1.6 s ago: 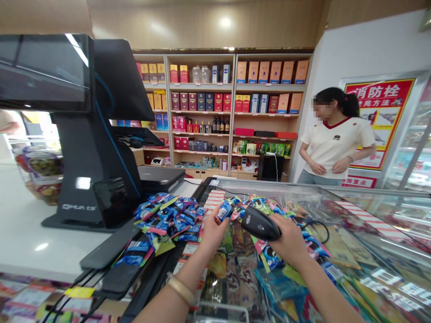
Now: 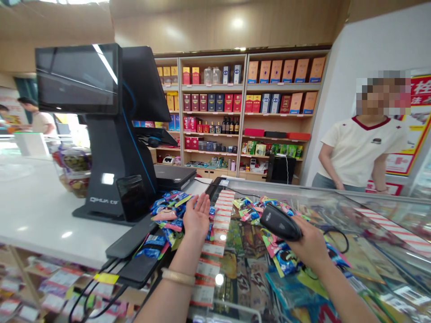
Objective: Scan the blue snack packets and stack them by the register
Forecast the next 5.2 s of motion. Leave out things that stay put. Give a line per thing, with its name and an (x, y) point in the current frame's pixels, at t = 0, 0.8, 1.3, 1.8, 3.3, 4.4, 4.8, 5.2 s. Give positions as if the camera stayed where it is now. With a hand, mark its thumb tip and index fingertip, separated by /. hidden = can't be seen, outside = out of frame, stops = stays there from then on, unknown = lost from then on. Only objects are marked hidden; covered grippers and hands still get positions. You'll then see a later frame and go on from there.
black handheld barcode scanner: (280, 223) (283, 216) (282, 216) (277, 220) (277, 225) (280, 221) (278, 223) (273, 227)
blue snack packet: hidden (247, 203) (249, 217) (239, 205) (197, 201) hidden hidden hidden
blue snack packet: hidden hidden hidden hidden hidden (249, 218) (241, 213) (240, 212)
left hand: (196, 200)/(198, 197) (246, 206)/(246, 198) (249, 222)/(252, 214) (246, 210)/(244, 207) (194, 196)/(199, 192) (251, 222)/(250, 215) (237, 207)/(244, 210) (237, 204)/(240, 210)

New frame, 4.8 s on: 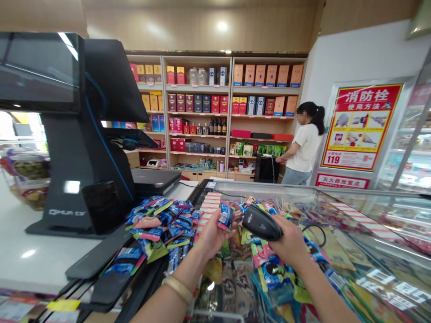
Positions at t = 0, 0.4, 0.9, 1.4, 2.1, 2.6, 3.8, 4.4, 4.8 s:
black handheld barcode scanner: (261, 223) (256, 228) (257, 229) (261, 228) (266, 221) (271, 215) (270, 217) (268, 218) (264, 224)
blue snack packet: (225, 216) (225, 215) (222, 212) (166, 207) hidden hidden hidden hidden hidden
blue snack packet with pink edge: hidden hidden hidden hidden hidden hidden (227, 226) (219, 219) (220, 217)
left hand: (221, 210)/(229, 213) (221, 208)/(225, 213) (219, 206)/(222, 211) (173, 202)/(176, 202) (198, 201)/(201, 202) (265, 270)/(265, 243) (224, 210)/(230, 211) (216, 215)/(215, 212) (216, 205)/(217, 205)
right hand: (271, 233)/(265, 227) (265, 236)/(261, 233) (265, 236)/(262, 233) (269, 235)/(264, 228) (274, 232)/(269, 224) (276, 224)/(275, 217) (274, 225)/(273, 219) (272, 228)/(270, 220) (270, 232)/(265, 225)

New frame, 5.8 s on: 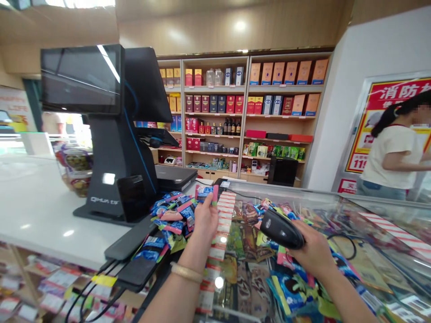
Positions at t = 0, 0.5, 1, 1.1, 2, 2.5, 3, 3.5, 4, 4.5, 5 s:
black handheld barcode scanner: (281, 230) (286, 227) (290, 220) (289, 220) (297, 216) (281, 226) (282, 226) (285, 225) (288, 224) (297, 216) (297, 215)
blue snack packet with pink edge: (206, 195) (199, 199) (192, 204) stops
blue snack packet with green edge: hidden hidden hidden hidden (258, 225) (249, 217) (241, 209) (211, 205) (224, 219) stops
left hand: (211, 193)/(209, 190) (195, 196)/(201, 189) (220, 198)/(227, 199) (240, 207)/(242, 209) (254, 216)/(259, 213) unknown
right hand: (292, 240)/(284, 229) (292, 237)/(288, 228) (295, 230)/(292, 222) (295, 230)/(292, 222) (301, 227)/(301, 222) (291, 236)/(286, 229) (290, 236)/(286, 228) (290, 235)/(289, 230) (292, 233)/(289, 226) (303, 227)/(300, 220) (304, 227)/(301, 219)

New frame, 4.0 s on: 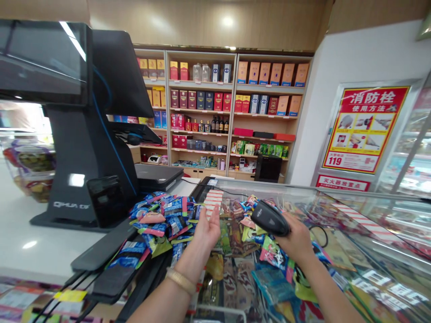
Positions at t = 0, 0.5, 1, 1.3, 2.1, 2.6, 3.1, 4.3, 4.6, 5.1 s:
black handheld barcode scanner: (271, 219) (279, 211) (279, 210) (281, 212) (262, 225) (262, 225) (274, 217) stops
blue snack packet: hidden (273, 247) (272, 244) (240, 213) (230, 209) (230, 209) (204, 209) hidden hidden hidden
blue snack packet with green edge: hidden hidden hidden hidden hidden hidden hidden (252, 249) (254, 251) (234, 212)
left hand: (205, 208)/(210, 205) (267, 261)/(274, 236) (266, 252)/(272, 232) (238, 211)/(242, 217) (236, 219)/(233, 204) (235, 220)/(234, 207) (206, 206)/(206, 204) (251, 261)/(259, 244) (253, 259)/(264, 243) (241, 220)/(232, 206)
right hand: (274, 228)/(272, 221) (284, 222)/(282, 215) (285, 221)/(283, 214) (284, 222)/(283, 214) (270, 233)/(266, 226) (271, 234)/(266, 228) (280, 227)/(276, 218) (280, 225)/(278, 219) stops

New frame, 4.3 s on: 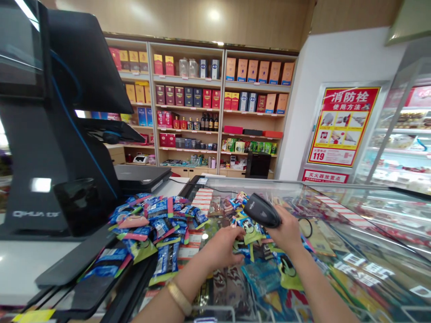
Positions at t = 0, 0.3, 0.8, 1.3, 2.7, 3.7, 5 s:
black handheld barcode scanner: (262, 211) (261, 211) (264, 211) (249, 222) (263, 211) stops
blue snack packet with green edge: (241, 246) (243, 247) (222, 211) (217, 210) hidden hidden hidden
blue snack packet: hidden hidden hidden hidden hidden (220, 209) (184, 196)
left hand: (240, 258)/(247, 241) (242, 256)/(252, 239) (229, 218)/(221, 205) (223, 217)/(217, 201) (227, 218)/(228, 209) (225, 214)/(221, 211) (199, 199)/(190, 203)
right hand: (267, 221)/(265, 215) (268, 220)/(265, 215) (268, 220)/(266, 216) (260, 230)/(255, 226) (268, 220)/(266, 215) (266, 220)/(264, 210) (266, 223)/(264, 213)

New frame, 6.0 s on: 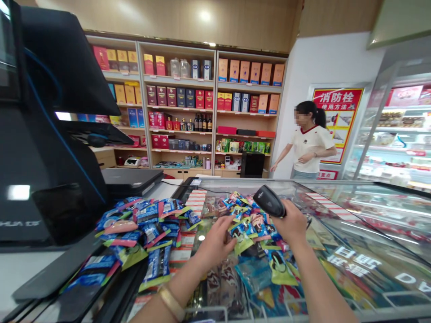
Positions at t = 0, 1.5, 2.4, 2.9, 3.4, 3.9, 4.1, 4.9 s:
black handheld barcode scanner: (269, 202) (244, 219) (251, 214) (265, 204) (281, 198) (279, 198) (279, 199) (242, 221)
blue snack packet with green edge: (240, 237) (210, 212) (179, 198) (164, 205) stops
blue snack packet with green edge: (281, 267) (281, 267) (281, 267) (281, 267) (281, 267) (270, 269) (242, 221) (212, 207)
left hand: (235, 239)/(236, 217) (214, 219)/(214, 204) (185, 198)/(187, 197) (191, 198)/(190, 197) (272, 286)/(278, 252) (270, 286)/(277, 262) (247, 230)/(246, 215) (218, 211)/(216, 201)
right hand: (274, 210)/(274, 203) (253, 228)/(248, 223) (256, 223)/(252, 217) (268, 214)/(267, 209) (282, 207)/(285, 203) (281, 208)/(285, 203) (281, 208)/(283, 202) (248, 228)/(246, 225)

